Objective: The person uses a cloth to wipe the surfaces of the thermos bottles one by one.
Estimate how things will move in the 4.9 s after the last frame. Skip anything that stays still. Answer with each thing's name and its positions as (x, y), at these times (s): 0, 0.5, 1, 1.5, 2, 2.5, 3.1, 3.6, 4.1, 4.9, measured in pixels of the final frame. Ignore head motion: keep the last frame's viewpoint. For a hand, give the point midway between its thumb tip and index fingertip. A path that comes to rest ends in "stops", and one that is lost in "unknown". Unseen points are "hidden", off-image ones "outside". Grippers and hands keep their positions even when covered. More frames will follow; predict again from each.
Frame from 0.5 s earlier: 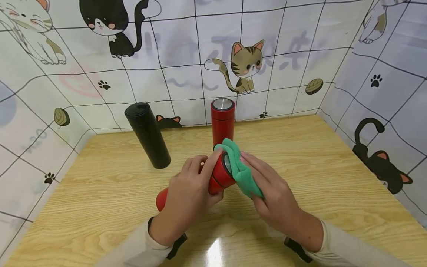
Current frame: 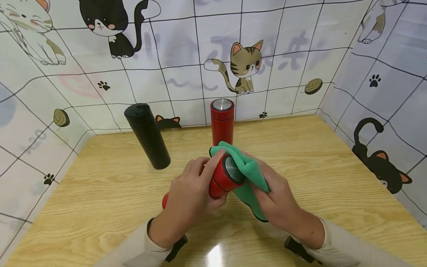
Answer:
red thermos with silver top: (208, 184) (211, 182) (198, 181) (195, 180) (188, 154) (195, 133) stops
black thermos: (149, 138) (149, 138) (149, 138) (149, 138) (149, 138) (149, 138) (149, 138) (149, 138) (149, 138) (156, 144)
green cloth: (249, 177) (244, 201) (240, 196) (237, 203) (236, 213) (236, 218) (238, 217) (238, 216) (241, 212) (244, 193)
left hand: (227, 173) (219, 166) (188, 160) (181, 162) (175, 132) (194, 112) (198, 112) (187, 120) (141, 117) (149, 120)
right hand: (248, 167) (238, 176) (240, 175) (236, 181) (234, 190) (233, 196) (234, 193) (234, 193) (238, 188) (247, 169)

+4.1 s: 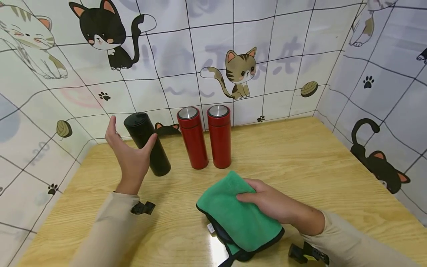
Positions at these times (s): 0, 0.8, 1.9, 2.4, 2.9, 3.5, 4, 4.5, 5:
black thermos: (150, 145) (153, 152) (214, 189) stops
green cloth: (238, 216) (242, 196) (246, 190) (244, 197) stops
left hand: (140, 125) (147, 128) (216, 171) stops
right hand: (235, 192) (244, 173) (241, 171) (237, 181) (239, 181) stops

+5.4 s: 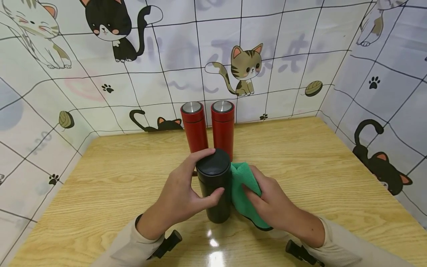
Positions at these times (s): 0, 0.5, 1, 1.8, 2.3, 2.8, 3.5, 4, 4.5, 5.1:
left hand: (221, 171) (220, 170) (223, 173) (223, 174) (226, 176) (223, 175) (221, 178) (222, 177) (226, 178) (223, 182)

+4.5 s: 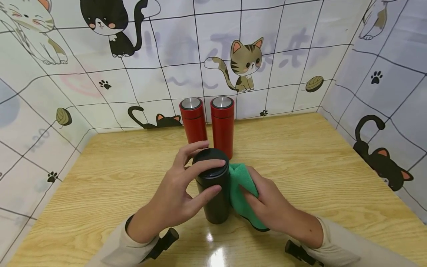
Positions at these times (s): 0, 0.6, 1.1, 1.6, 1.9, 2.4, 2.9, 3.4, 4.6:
black thermos: (213, 187) (213, 187) (212, 186) (212, 183) (213, 182) (211, 181) (203, 174) (196, 176) (217, 175)
green cloth: (244, 196) (244, 196) (243, 197) (244, 189) (246, 186) (249, 179) (252, 169) (240, 167) (246, 194)
left hand: (226, 176) (223, 179) (223, 178) (214, 163) (222, 173) (219, 174) (213, 171) (211, 170) (223, 170)
right hand: (240, 178) (240, 179) (240, 179) (244, 173) (247, 168) (252, 159) (256, 159) (244, 169) (243, 170)

